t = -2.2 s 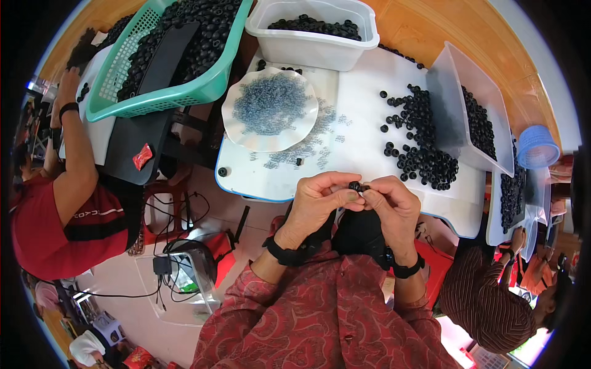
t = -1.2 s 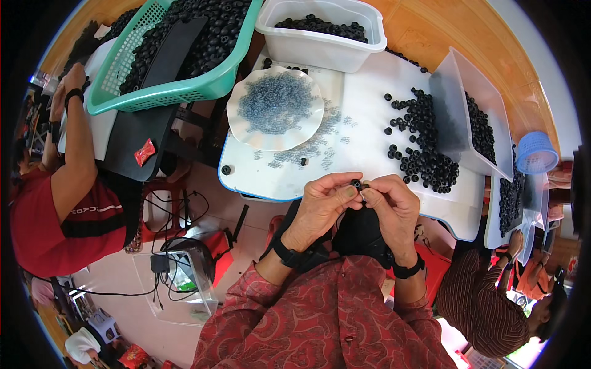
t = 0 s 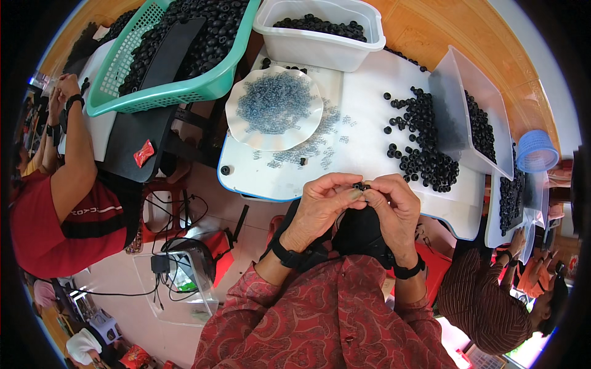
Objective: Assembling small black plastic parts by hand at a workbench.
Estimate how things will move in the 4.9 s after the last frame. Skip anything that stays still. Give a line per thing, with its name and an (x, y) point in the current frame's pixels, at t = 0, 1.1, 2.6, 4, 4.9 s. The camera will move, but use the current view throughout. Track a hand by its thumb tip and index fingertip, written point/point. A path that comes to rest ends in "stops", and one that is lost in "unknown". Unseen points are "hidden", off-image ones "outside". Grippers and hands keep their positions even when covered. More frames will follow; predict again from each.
round black plastic cap: (358, 186) (359, 184) (355, 184) (352, 192) (342, 170)
small black plastic insert: (366, 187) (365, 186) hidden (358, 193) (346, 172)
left hand: (351, 193)/(358, 175) (351, 188)/(359, 174) (348, 190)/(354, 174) (348, 197)/(354, 185) (341, 174)/(344, 166)

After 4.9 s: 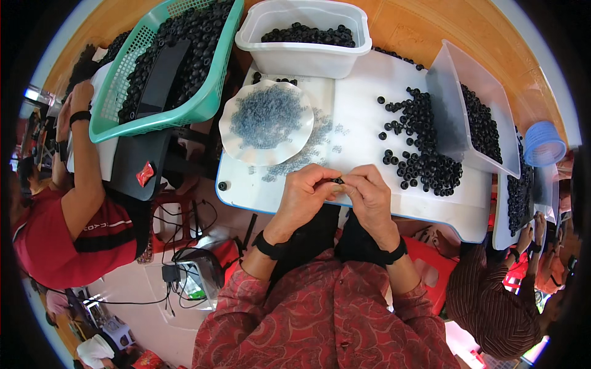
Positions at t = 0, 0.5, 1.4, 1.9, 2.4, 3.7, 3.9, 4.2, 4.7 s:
left hand: (336, 184)/(339, 175) (341, 179)/(344, 170) (340, 176)/(344, 169) (348, 179)/(345, 174) (349, 180)/(346, 175) (346, 175)/(344, 171) (344, 175)/(343, 169) (348, 181)/(348, 171) (349, 178)/(346, 175)
right hand: (345, 185)/(345, 181) (351, 180)/(349, 176) (347, 174)/(353, 174) (349, 176)/(353, 176) (348, 176)/(355, 177) (347, 174)/(353, 175) (345, 173)/(353, 173) (346, 175)/(355, 176) (349, 177)/(359, 180)

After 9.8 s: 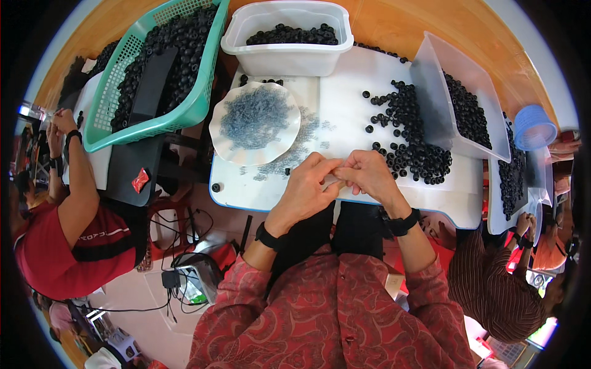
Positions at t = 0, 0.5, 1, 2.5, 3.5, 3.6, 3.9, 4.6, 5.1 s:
round black plastic cap: hidden hidden hidden (333, 173) (336, 179) (335, 179) (334, 178) (340, 185) (342, 186)
small black plastic insert: hidden hidden hidden (341, 175) (350, 181) stops
left hand: (341, 179)/(340, 168) (347, 162)/(334, 167) (338, 164)/(329, 163) (336, 182)/(335, 166) (325, 177)/(337, 165) (325, 177)/(337, 165) (322, 177)/(335, 168) (328, 183)/(339, 173) (331, 185)/(341, 174)
right hand: (338, 171)/(345, 175) (342, 170)/(342, 173) (340, 170)/(343, 175) (346, 180)/(346, 172) (354, 187)/(354, 179) stops

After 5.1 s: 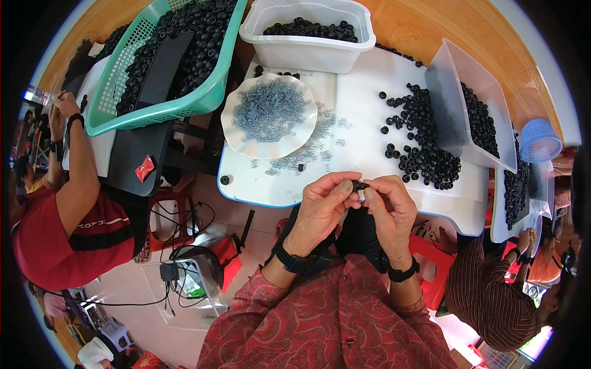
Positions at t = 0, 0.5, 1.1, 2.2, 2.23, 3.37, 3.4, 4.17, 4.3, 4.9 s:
left hand: (346, 184)/(356, 173) (349, 188)/(360, 172) (353, 194)/(359, 175) (343, 191)/(348, 173) (343, 191)/(348, 174) (336, 188)/(346, 175) stops

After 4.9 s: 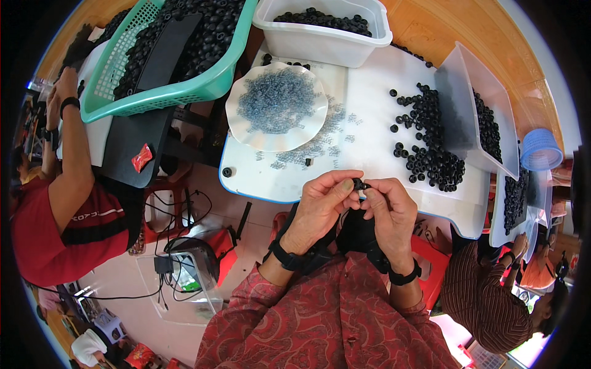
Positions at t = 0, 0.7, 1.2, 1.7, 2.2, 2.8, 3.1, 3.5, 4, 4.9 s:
round black plastic cap: (357, 184) (357, 183) (359, 186) (362, 191) (362, 197) (357, 207) (356, 207) (355, 203) (357, 199) (354, 195)
small black plastic insert: (366, 186) (365, 185) (367, 188) (370, 194) (370, 200) (366, 209) (368, 212) (366, 208) (366, 203) (361, 197)
left hand: (346, 183)/(358, 171) (345, 179)/(359, 172) (351, 187)/(361, 174) (354, 197)/(361, 180) (360, 207)/(365, 185) (352, 216)/(360, 193) (348, 214)/(358, 191) (348, 212)/(358, 189) (354, 208)/(359, 187) (352, 200)/(356, 187)
right hand: (370, 191)/(366, 184) (369, 189)/(365, 184) (370, 193)/(368, 185) (372, 202)/(374, 189) (374, 206)/(373, 194) (370, 214)/(370, 206) (371, 217)/(371, 208) (369, 214)/(369, 205) (370, 207)/(372, 199) (367, 201)/(368, 193)

